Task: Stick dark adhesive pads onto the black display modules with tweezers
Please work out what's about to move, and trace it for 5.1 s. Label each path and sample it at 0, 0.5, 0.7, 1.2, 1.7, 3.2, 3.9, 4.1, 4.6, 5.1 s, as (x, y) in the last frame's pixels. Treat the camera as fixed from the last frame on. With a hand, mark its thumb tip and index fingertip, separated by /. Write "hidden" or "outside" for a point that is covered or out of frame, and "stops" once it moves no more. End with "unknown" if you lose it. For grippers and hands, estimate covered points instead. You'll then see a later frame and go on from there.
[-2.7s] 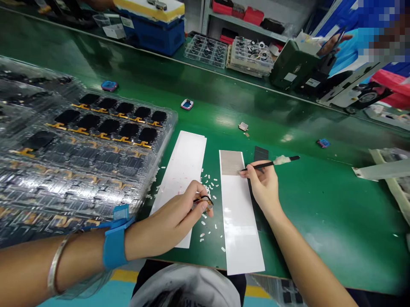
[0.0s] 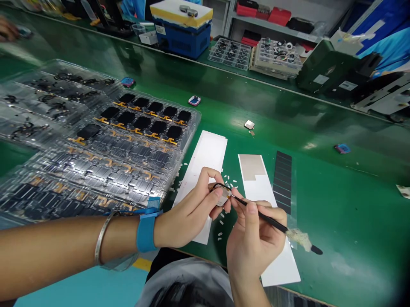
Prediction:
black tweezers with taped end: (275, 223) (271, 217) (272, 217) (273, 219) (305, 236) (338, 259) (324, 255) (357, 269) (357, 294) (343, 284)
black display module: (220, 193) (219, 191) (220, 191) (220, 191) (216, 194) (272, 242) (273, 242) (273, 240) (262, 225) (262, 224)
small dark adhesive pad: hidden hidden hidden hidden hidden (282, 239) (281, 238) (294, 239) (283, 235) (276, 229)
left hand: (223, 185)/(224, 191) (223, 186)/(223, 191) (222, 185)/(223, 191) (222, 184)/(223, 189) (226, 197)/(222, 191) (271, 251)/(275, 252) (271, 248)/(274, 249) (270, 246)/(280, 243) (263, 229)/(279, 212) (265, 229)/(274, 203)
right hand: (250, 203)/(257, 210) (250, 200)/(256, 206) (249, 200)/(256, 206) (249, 200)/(255, 207) (276, 213)/(284, 219) (297, 244)/(298, 241) (288, 241)/(286, 237) (312, 249)/(322, 253) (302, 255)/(323, 268) (290, 246)/(311, 258)

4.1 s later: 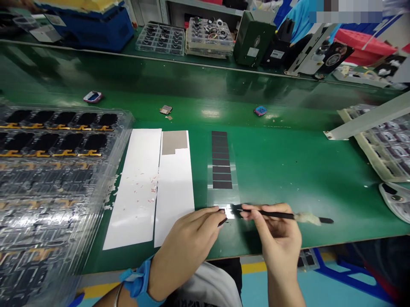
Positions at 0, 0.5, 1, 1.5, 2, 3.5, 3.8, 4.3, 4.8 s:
black tweezers with taped end: (284, 216) (264, 244) (255, 239) (255, 236) (256, 237) (255, 236) (253, 240) (258, 240) (255, 243)
black display module: (222, 217) (196, 212) (191, 210) (190, 208) (191, 208) stops
small dark adhesive pad: (236, 210) (203, 215) (199, 211) stops
left hand: (219, 224)/(228, 218) (205, 212)/(217, 190) (203, 212)/(211, 183) (201, 212)/(210, 182) (202, 212)/(210, 181) (201, 210)/(209, 181) (202, 212)/(209, 181) (202, 209)/(213, 183) (201, 209)/(212, 182)
right hand: (253, 212)/(261, 212) (228, 225)/(238, 232) (220, 220)/(229, 227) (218, 218)/(228, 223) (218, 219)/(230, 224) (219, 219)/(229, 223) (218, 219)/(226, 224) (220, 219)/(231, 225) (216, 222)/(225, 227)

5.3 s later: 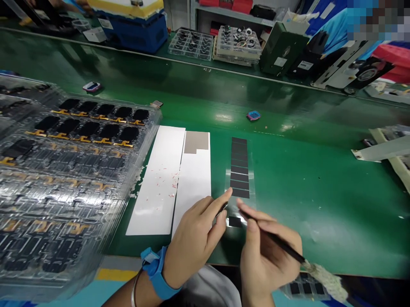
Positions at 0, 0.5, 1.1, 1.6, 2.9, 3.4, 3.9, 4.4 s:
black tweezers with taped end: (292, 252) (279, 202) (250, 203) stops
black display module: (221, 210) (223, 216) (219, 160) (209, 114) stops
white sheet with grey stickers: (193, 182) (193, 182) (193, 182) (189, 190) (223, 177) stops
empty white backing sheets: (159, 179) (159, 179) (159, 179) (159, 179) (161, 200) (171, 209) (204, 242) (197, 212)
clear sheet with dark adhesive pads: (240, 183) (263, 182) (264, 179) stops
left hand: (221, 211)/(233, 193) (221, 207)/(223, 207) (197, 211)/(196, 186) (162, 231)/(166, 201) (130, 292)/(134, 263) (148, 268)/(168, 237) (175, 213)/(176, 193) (183, 210)/(181, 181)
right hand: (249, 219)/(257, 218) (290, 205)/(267, 187) (217, 151)/(221, 151) (192, 143)/(191, 137) (161, 259)/(154, 252) (221, 252)/(196, 249) (278, 265)/(254, 275) (202, 198)/(196, 197)

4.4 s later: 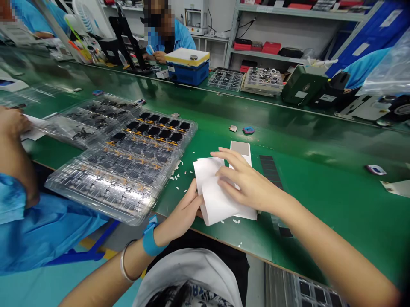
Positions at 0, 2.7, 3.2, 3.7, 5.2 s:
white sheet with grey stickers: (242, 158) (242, 158) (241, 180) (238, 179) (224, 176)

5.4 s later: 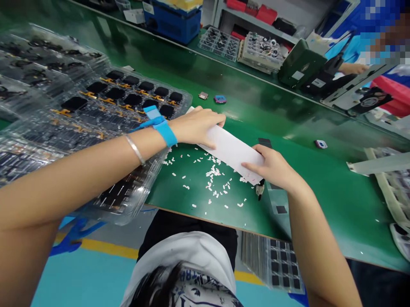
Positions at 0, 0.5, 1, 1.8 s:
white sheet with grey stickers: (231, 150) (215, 144) (234, 124) (224, 145)
left hand: (215, 145)/(218, 132) (212, 137)/(209, 138) (225, 126)/(220, 128) (235, 141)/(235, 151)
right hand: (243, 163)/(247, 157) (249, 156)/(249, 158) (254, 138)/(253, 136) (240, 149)/(243, 108)

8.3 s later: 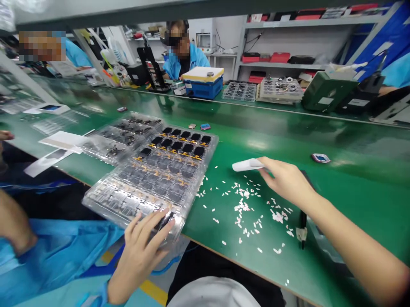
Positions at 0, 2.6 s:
right hand: (263, 169)/(254, 165) (196, 165)/(185, 168)

